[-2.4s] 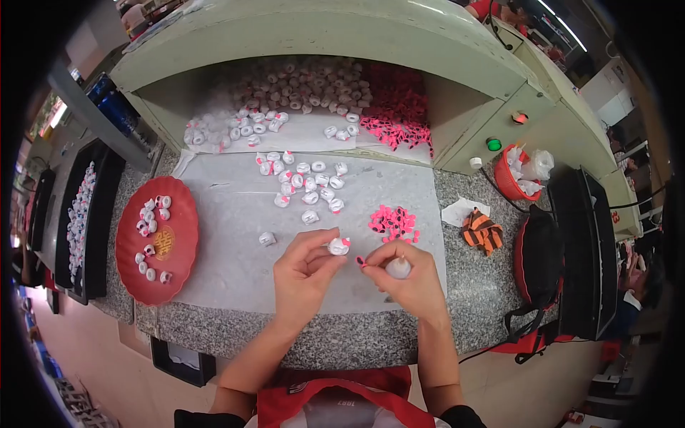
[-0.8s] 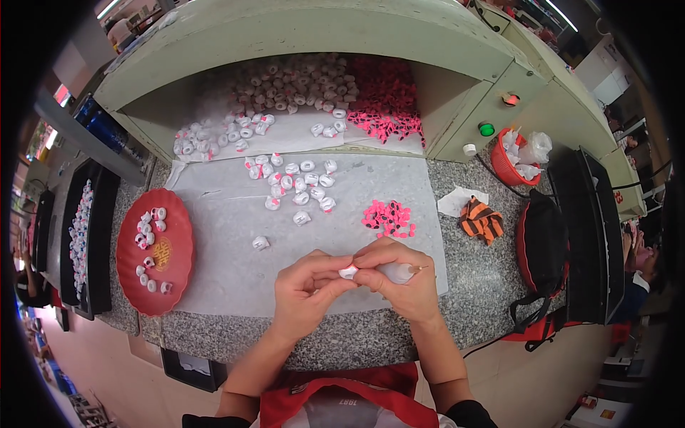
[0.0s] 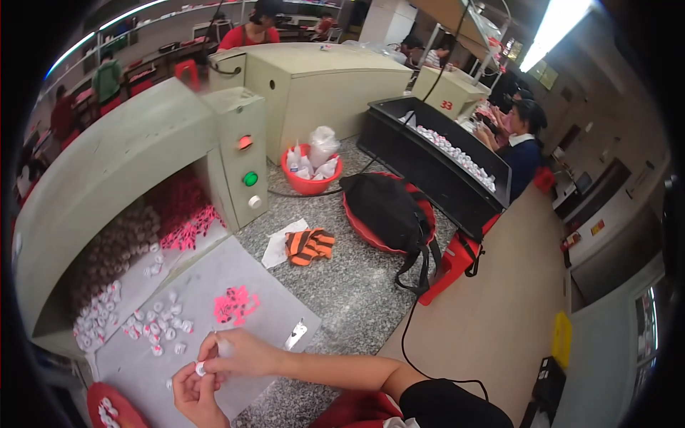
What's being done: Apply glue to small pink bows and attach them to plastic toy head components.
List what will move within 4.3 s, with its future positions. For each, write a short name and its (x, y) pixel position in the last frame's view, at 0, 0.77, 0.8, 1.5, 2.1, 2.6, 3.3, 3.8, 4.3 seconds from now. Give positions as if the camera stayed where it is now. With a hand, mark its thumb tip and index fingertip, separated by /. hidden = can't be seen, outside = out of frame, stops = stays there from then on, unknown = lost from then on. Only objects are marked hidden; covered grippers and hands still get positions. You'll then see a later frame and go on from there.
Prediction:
translucent glue bottle: (225, 347) (237, 341) (238, 341) (252, 356) (250, 369) (250, 373) (251, 371) (254, 372) (248, 300)
white plastic toy head: (170, 384) (174, 379) (174, 379) (203, 360) (200, 363) (202, 364) (202, 363) (201, 365) (195, 361)
left hand: (208, 373)/(197, 362) (180, 386)/(168, 374) (179, 384)/(167, 372) (216, 368)/(194, 346) (212, 370)/(186, 350) (213, 370)/(188, 352) (213, 372)/(193, 352) (212, 374)/(192, 351) (205, 371)/(185, 350)
right hand: (207, 364)/(207, 358) (225, 357)/(222, 339) (226, 356)/(222, 337) (246, 359)/(239, 335) (244, 372)/(235, 358) (243, 375)/(233, 363) (245, 373)/(233, 362) (244, 374)/(236, 363) (236, 311)/(233, 299)

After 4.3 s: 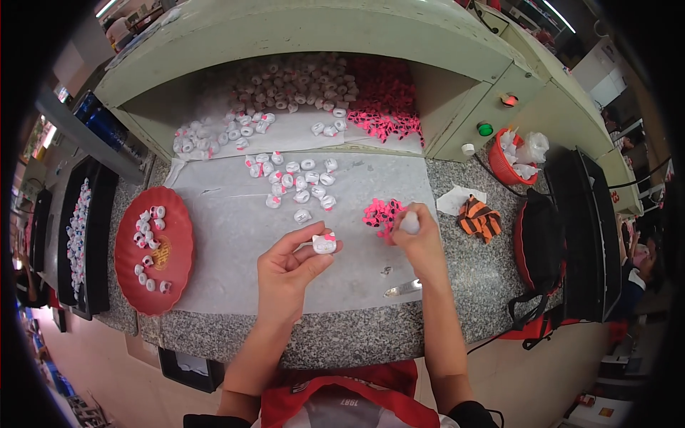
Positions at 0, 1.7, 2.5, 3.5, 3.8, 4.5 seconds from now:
translucent glue bottle: (410, 224) (360, 257) (367, 267) (390, 253) (382, 250) (378, 243)
white plastic toy head: (324, 243) (326, 251) hidden (349, 253) (341, 250) hidden
left hand: (327, 259)/(321, 226) (323, 253)/(328, 243) (308, 257)/(309, 242) (345, 263)/(336, 244) (342, 262)/(337, 239) (303, 226)/(308, 211)
right hand: (392, 225)/(393, 213) (337, 261)/(343, 249) (344, 272)/(343, 254) (352, 254)/(353, 246) (349, 252)/(350, 244) (353, 250)/(366, 221)

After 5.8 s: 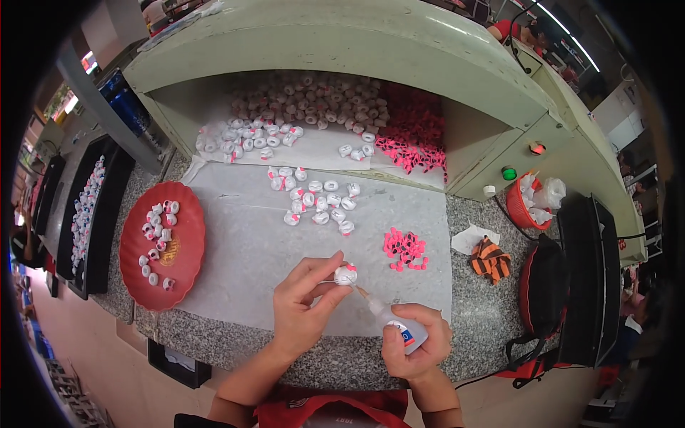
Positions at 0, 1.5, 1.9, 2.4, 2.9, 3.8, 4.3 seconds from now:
translucent glue bottle: (402, 328) (400, 332) (405, 334) (408, 334) (430, 310) (425, 256) (408, 252)
white plastic toy head: (346, 275) (347, 277) (348, 278) (347, 277) (346, 275) (345, 272) (330, 259)
left hand: (345, 290)/(341, 254) (343, 292)/(344, 258) (345, 294)/(343, 256) (343, 292)/(341, 254) (342, 291)/(340, 253) (340, 288)/(339, 252) (330, 272)/(325, 239)
right hand: (386, 326)/(401, 307) (387, 329)/(398, 313) (390, 331)/(402, 313) (393, 330)/(403, 314) (422, 310)/(423, 294) (421, 261)/(421, 251) (397, 245)/(404, 239)

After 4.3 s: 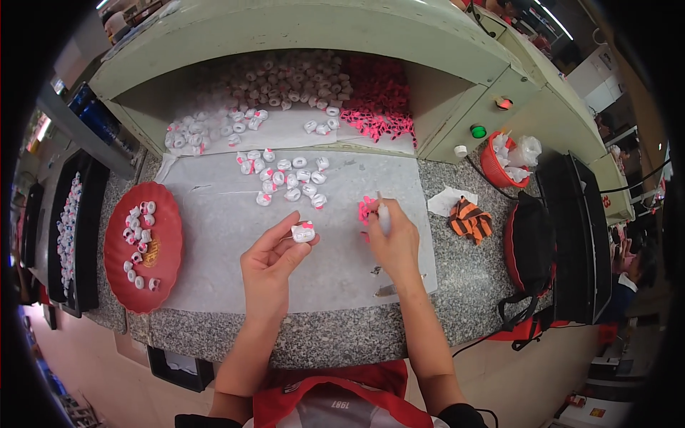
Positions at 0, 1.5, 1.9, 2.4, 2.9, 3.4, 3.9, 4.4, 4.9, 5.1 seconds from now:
translucent glue bottle: (384, 219) (382, 252) (366, 260) (378, 262) (380, 255) (383, 240) (384, 246) (399, 295) (389, 294) (387, 296)
white plastic toy head: (303, 232) (337, 251) (329, 256) (338, 257) (340, 260) (173, 234) (165, 249) stops
white plastic toy head: (263, 198) (263, 198) (263, 198) (263, 198) (263, 198) (263, 198) (297, 224) (324, 246) stops
left hand: (306, 246)/(297, 215) (332, 263)/(334, 236) (327, 266)/(329, 242) (328, 264)/(324, 235) (336, 271)/(332, 250) (189, 240)/(180, 227) (302, 233)/(299, 210) (325, 261)/(320, 230) stops
right hand: (372, 213)/(379, 207) (350, 255)/(359, 246) (340, 261)/(346, 247) (342, 269)/(343, 251) (346, 265)/(349, 250) (359, 238)/(361, 225) (372, 259)/(378, 220) (380, 297)/(396, 271) (375, 290)/(386, 272) (372, 292)/(381, 275)

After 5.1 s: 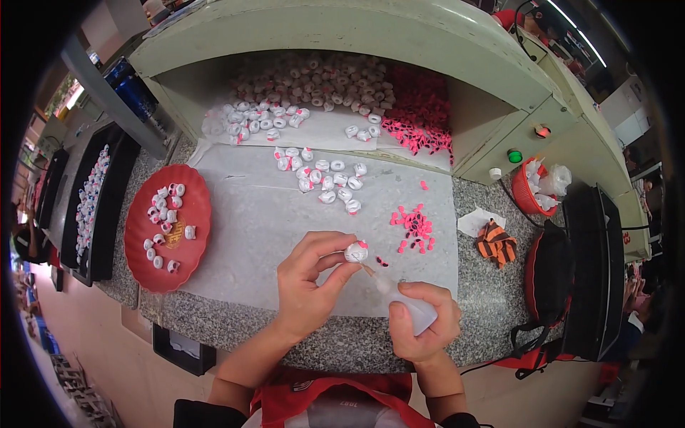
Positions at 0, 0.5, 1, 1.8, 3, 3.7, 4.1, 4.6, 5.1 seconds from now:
translucent glue bottle: (411, 308) (414, 308) (419, 308) (421, 307) (418, 273) (414, 280) (408, 285) (416, 273) (407, 262)
white plastic toy head: (356, 253) (357, 252) (356, 250) (358, 252) (379, 262) (377, 264) (378, 262) (378, 267) (364, 263)
left hand: (353, 264)/(351, 237) (352, 265)/(350, 237) (352, 269)/(348, 235) (352, 270)/(349, 236) (367, 276)/(373, 250) (365, 272)/(372, 247) (360, 263)/(366, 245) (369, 277)/(369, 254) (364, 273)/(366, 251)
right hand: (397, 302)/(408, 286) (399, 302)/(409, 287) (402, 303)/(414, 287) (406, 304)/(416, 288) (384, 273)/(391, 265) (380, 274)/(385, 259) (375, 277)/(384, 254) (381, 270)/(385, 260) (374, 260)/(377, 256)

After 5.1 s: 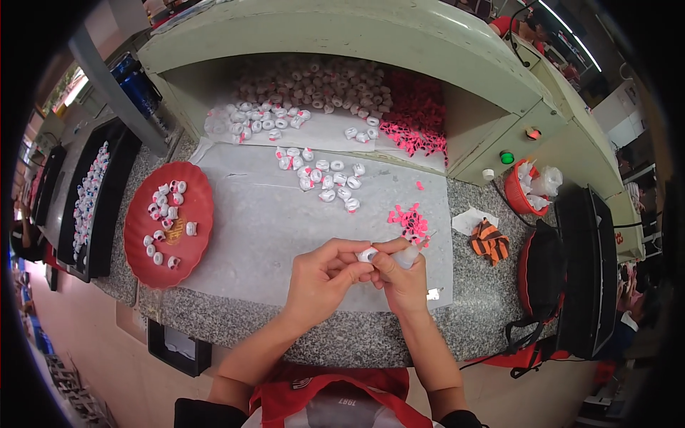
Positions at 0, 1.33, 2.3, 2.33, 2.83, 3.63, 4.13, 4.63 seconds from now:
translucent glue bottle: (406, 257) (417, 298) (416, 298) (417, 299) (423, 298) (396, 213) (409, 223) (409, 261)
white plastic toy head: (327, 195) (363, 242) (362, 242) (360, 242) (358, 242) (344, 231) (355, 232) (356, 236)
left hand: (366, 266)/(367, 245) (361, 255)/(356, 224) (360, 256)/(355, 227) (359, 257)/(353, 227) (357, 259)/(350, 227) (345, 246)/(336, 216) (354, 247)/(347, 217) (355, 249)/(352, 224)
right hand: (375, 254)/(377, 251) (405, 292)/(414, 276) (404, 291)/(413, 277) (405, 291)/(413, 278) (410, 291)/(417, 277) (394, 221)/(402, 214) (399, 219)/(404, 211) (379, 253)/(379, 247)

